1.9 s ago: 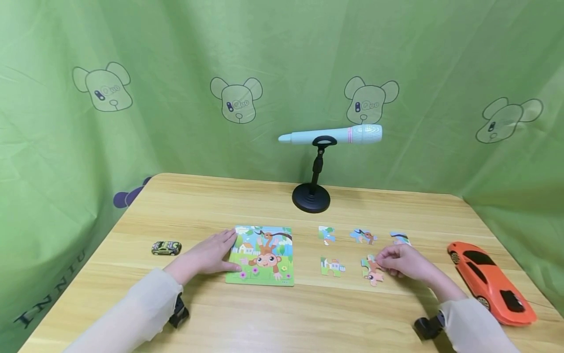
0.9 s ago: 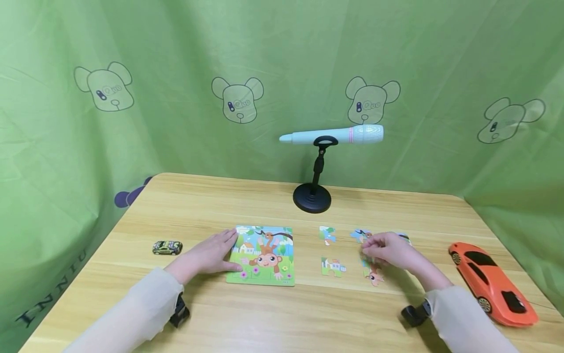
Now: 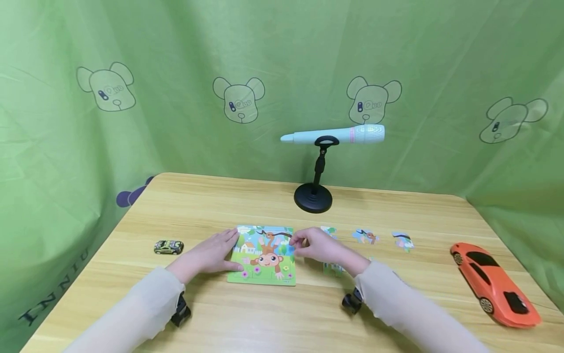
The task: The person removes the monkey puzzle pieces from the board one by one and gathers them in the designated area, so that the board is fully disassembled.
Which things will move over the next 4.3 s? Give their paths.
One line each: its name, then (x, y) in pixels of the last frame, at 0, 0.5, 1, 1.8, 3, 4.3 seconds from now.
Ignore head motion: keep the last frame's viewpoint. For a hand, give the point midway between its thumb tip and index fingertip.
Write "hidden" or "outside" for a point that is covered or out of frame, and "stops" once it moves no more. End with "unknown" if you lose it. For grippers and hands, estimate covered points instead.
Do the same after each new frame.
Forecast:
monkey ear and sky puzzle piece: (283, 252) (282, 252) (283, 250) (280, 251) (314, 245) (413, 272)
right hand: (306, 248) (294, 253) (294, 252) (296, 257) (331, 242) (428, 265)

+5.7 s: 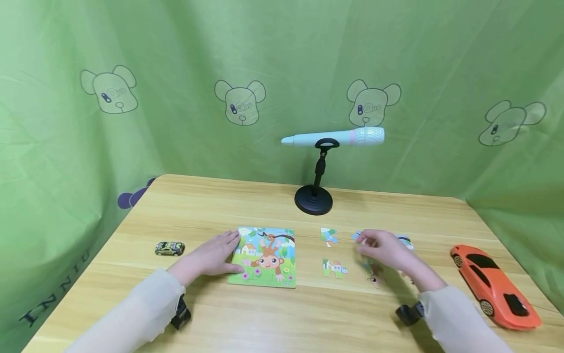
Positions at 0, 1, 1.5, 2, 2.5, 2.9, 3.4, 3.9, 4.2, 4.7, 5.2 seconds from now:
corner puzzle piece with two flowers: (241, 273) (241, 273) (241, 273) (242, 271) (244, 268) (245, 263) (251, 260) (308, 285) (333, 307) (338, 320) (338, 320)
right hand: (369, 246) (266, 262) (261, 264) (261, 266) (262, 261) (261, 256) (276, 249) (325, 273) (348, 294) (351, 305) (352, 305)

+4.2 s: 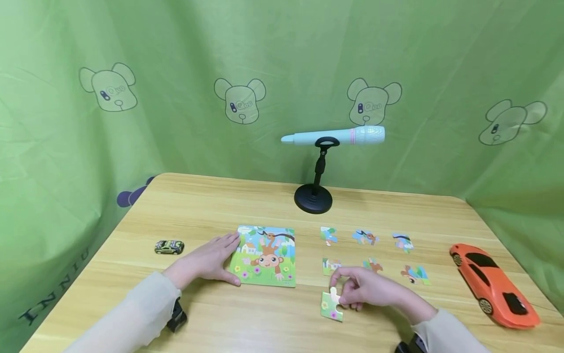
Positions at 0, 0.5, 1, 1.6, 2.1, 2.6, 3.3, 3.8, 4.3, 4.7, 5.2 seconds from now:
corner puzzle piece with two flowers: (332, 306) (337, 319) stops
grass edge puzzle piece with pink flower: (262, 274) (262, 274) (262, 274) (262, 274) (262, 274) (262, 274) (262, 271) (263, 270) (265, 267) (283, 262) (327, 275)
right hand: (347, 293) (351, 304) (351, 303) (309, 273) (284, 268) (284, 269) (284, 265) (284, 260) (287, 257) (305, 253) (348, 266)

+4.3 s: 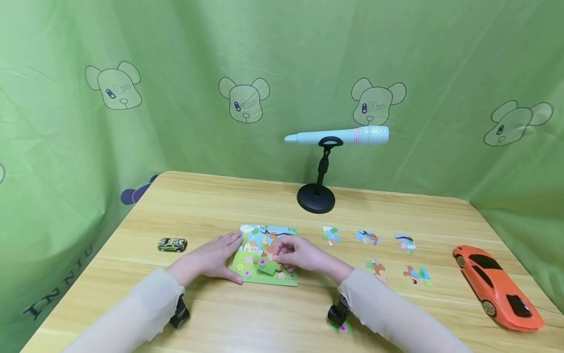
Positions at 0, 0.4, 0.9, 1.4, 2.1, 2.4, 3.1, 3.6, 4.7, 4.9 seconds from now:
grass edge puzzle piece with pink flower: (268, 266) (285, 261) (329, 274) (372, 306) (387, 327) stops
right hand: (289, 256) (307, 253) (350, 265) (390, 294) (404, 314) (403, 313) (364, 278) (320, 263) (297, 265) (297, 265)

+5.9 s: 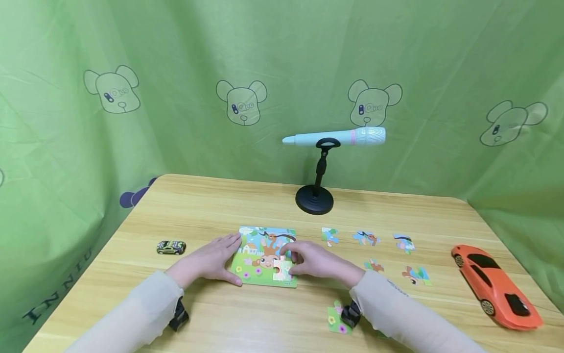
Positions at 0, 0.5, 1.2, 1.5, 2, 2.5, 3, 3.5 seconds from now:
corner puzzle piece with monkey paw: (283, 270) (284, 269) (286, 265) (302, 259) (335, 260) (366, 266) (402, 296) (432, 323)
right hand: (298, 264) (300, 258) (304, 253) (321, 247) (356, 254) (387, 261) (423, 286) (447, 309)

